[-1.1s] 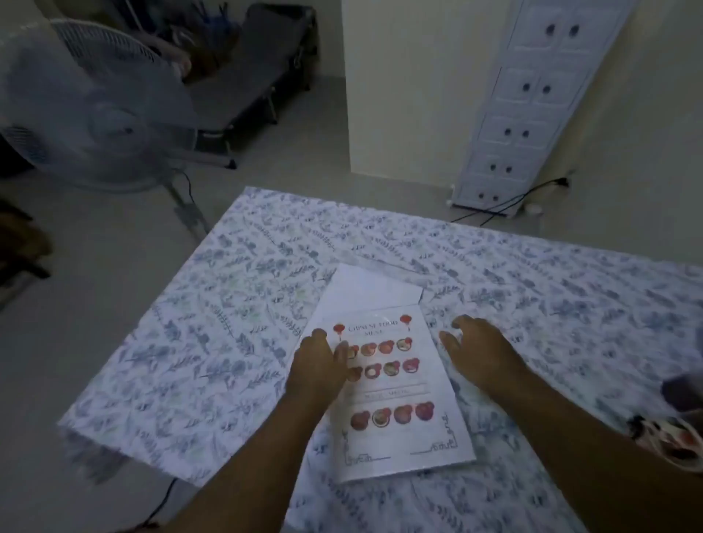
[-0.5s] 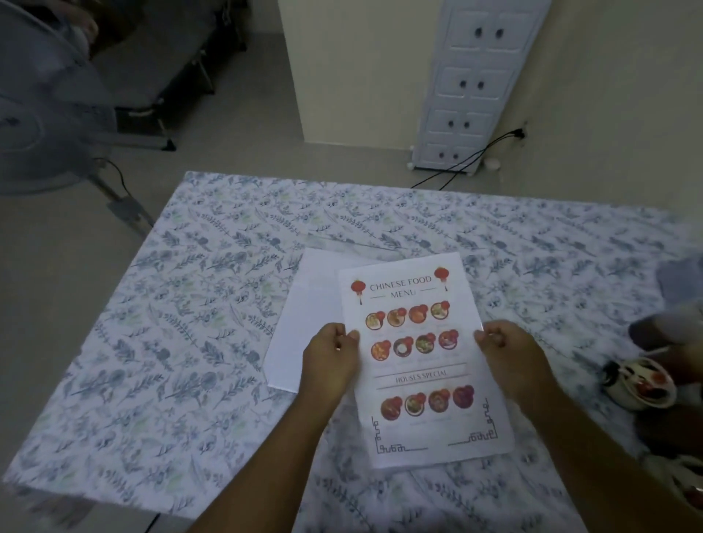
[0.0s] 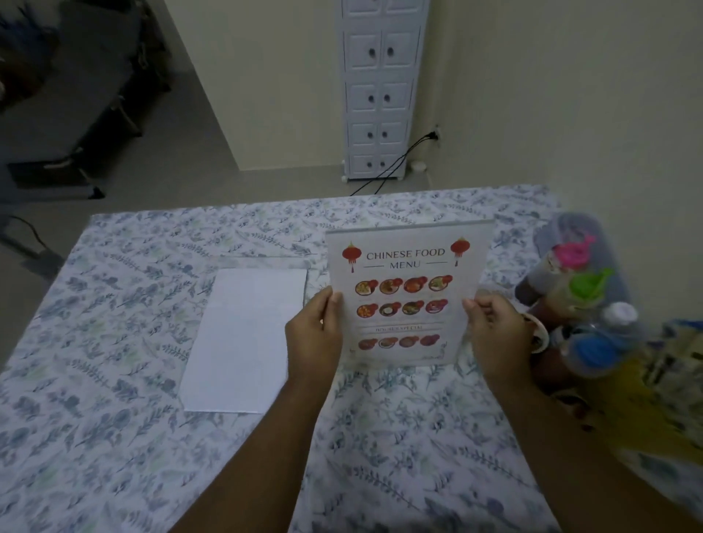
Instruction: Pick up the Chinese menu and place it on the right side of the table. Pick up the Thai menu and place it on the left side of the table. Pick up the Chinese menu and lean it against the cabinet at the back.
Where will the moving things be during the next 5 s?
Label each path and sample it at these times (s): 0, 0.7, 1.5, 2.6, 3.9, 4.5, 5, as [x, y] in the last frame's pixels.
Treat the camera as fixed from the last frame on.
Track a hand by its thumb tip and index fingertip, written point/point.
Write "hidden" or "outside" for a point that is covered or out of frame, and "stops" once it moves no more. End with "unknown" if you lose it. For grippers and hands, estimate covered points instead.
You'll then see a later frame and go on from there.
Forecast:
Thai menu with dish photos: [247, 335] [247, 335] [247, 335] [176, 313] [178, 313] [172, 312] [172, 312]
left hand: [334, 297]/[346, 291] [325, 323]/[317, 299] [203, 369]/[179, 345] [88, 315]/[94, 315] [79, 320]/[105, 309] [258, 394]/[235, 350] [339, 306]/[341, 306]
right hand: [469, 302]/[468, 308] [453, 347]/[465, 314] [273, 373]/[306, 344] [243, 301]/[239, 295] [228, 314]/[228, 314] [356, 400]/[377, 345] [467, 312]/[471, 310]

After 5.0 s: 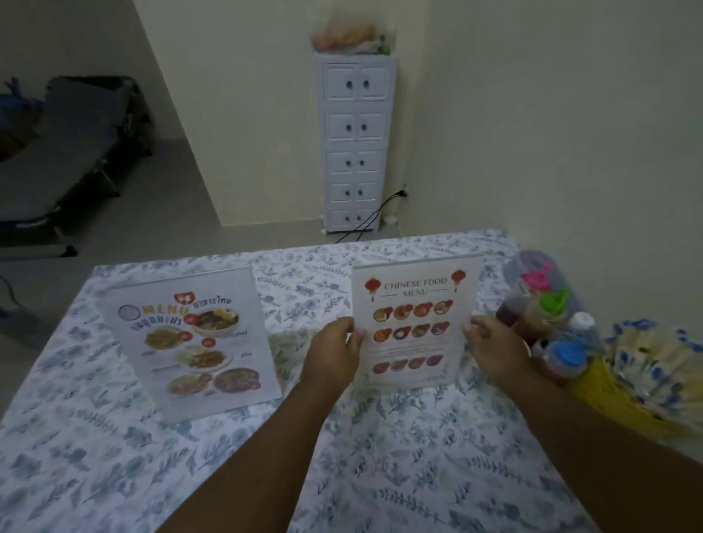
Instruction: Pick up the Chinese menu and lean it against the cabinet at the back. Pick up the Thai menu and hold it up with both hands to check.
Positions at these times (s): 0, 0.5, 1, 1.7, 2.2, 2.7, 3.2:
Chinese food menu with red lanterns: [414, 327] [444, 203] [474, 204] [476, 206] [476, 206] hidden hidden
Thai menu with dish photos: [198, 348] [198, 348] [198, 348] [198, 348] [198, 348] [198, 348] [141, 294]
left hand: [360, 327]/[359, 329] [402, 201]/[412, 205] [441, 200]/[453, 196] [427, 218]/[412, 213] [304, 334]/[281, 305] [138, 379]/[103, 363] [68, 292]/[78, 288]
right hand: [465, 327]/[468, 326] [494, 190]/[493, 202] [511, 200]/[510, 212] [491, 215]/[491, 210] [352, 319]/[364, 288] [265, 337]/[270, 322] [187, 285]/[181, 287]

